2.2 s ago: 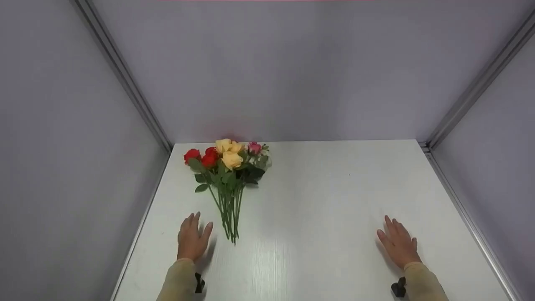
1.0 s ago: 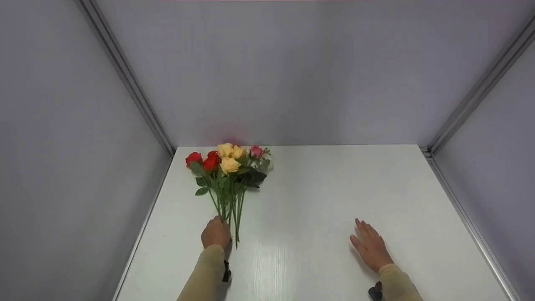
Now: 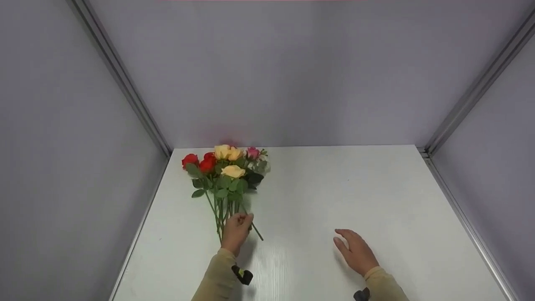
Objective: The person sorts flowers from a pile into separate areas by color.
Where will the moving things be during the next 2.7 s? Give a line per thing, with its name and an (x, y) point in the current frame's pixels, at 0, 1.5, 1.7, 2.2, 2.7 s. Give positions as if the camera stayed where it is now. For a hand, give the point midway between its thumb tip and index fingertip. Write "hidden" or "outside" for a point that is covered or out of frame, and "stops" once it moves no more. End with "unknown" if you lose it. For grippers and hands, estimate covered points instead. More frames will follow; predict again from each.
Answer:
yellow rose: (238, 189) (262, 199) (260, 199) (299, 205) (342, 191)
left hand: (250, 217) (292, 233) (292, 231) (262, 228) (227, 222)
right hand: (333, 234) (300, 250) (302, 247) (336, 233) (382, 222)

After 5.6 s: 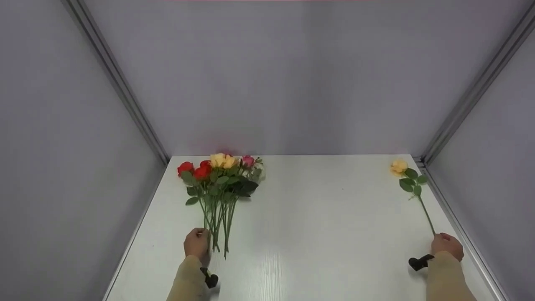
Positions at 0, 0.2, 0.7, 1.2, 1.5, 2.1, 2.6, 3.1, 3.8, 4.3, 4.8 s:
red rose: (204, 191) (203, 191) (204, 191) (207, 193) (214, 188) (246, 198) (251, 205) (254, 206) (256, 206) (282, 194) (317, 192)
left hand: (204, 231) (203, 225) (210, 219) (217, 205) (230, 204) (269, 212) (285, 218) (283, 218) (280, 219) (263, 219) (230, 224)
right hand: (438, 235) (438, 235) (432, 233) (411, 211) (388, 203) (323, 210) (295, 220) (296, 223) (305, 235) (328, 232) (357, 231)

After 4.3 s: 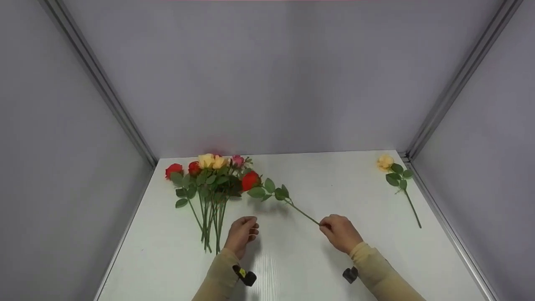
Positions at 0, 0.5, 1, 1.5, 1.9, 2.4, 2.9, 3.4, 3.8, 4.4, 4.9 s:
red rose: (273, 192) (307, 189) (333, 191) (352, 183) (356, 178) stops
left hand: (254, 218) (221, 224) (209, 230) (204, 232) (202, 233) (201, 235) (198, 234) (197, 234) (197, 231) (208, 212) (226, 210)
right hand: (319, 228) (347, 226) (365, 231) (368, 227) (371, 223) (371, 224) (371, 224) (371, 223) (372, 223) (372, 223) (356, 216)

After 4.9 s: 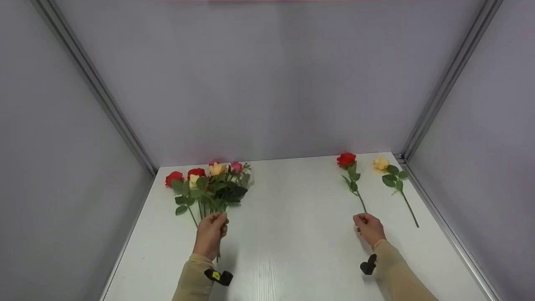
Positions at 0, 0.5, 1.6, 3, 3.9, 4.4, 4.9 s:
yellow rose: (203, 194) (227, 189) (281, 199) (332, 183) (389, 168) (400, 167) (397, 179)
left hand: (225, 214) (254, 222) (296, 243) (212, 233) (206, 240) stops
right hand: (353, 217) (313, 223) (290, 232) (354, 218) (400, 209) (411, 211) (415, 221)

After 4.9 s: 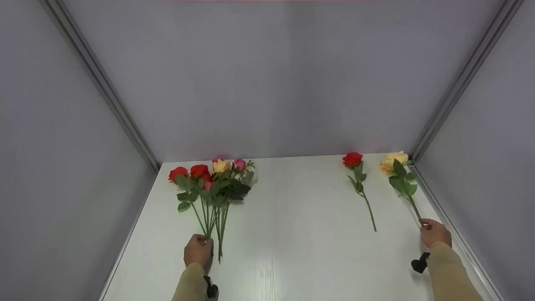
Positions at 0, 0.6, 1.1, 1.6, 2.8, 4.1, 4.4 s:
left hand: (206, 240) (206, 239) (206, 240) (206, 240) (211, 227) (213, 225) (216, 222)

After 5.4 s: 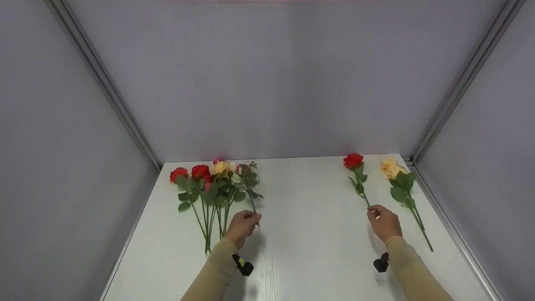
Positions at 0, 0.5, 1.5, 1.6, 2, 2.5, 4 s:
pink rose: (248, 187) (264, 200) (272, 212) (274, 213) (284, 211) (314, 189) (321, 183)
left hand: (258, 216) (282, 227) (300, 236) (297, 236) (274, 232) (225, 226) (209, 235)
right hand: (367, 211) (315, 227) (307, 241) (312, 240) (325, 232) (342, 217) (333, 224)

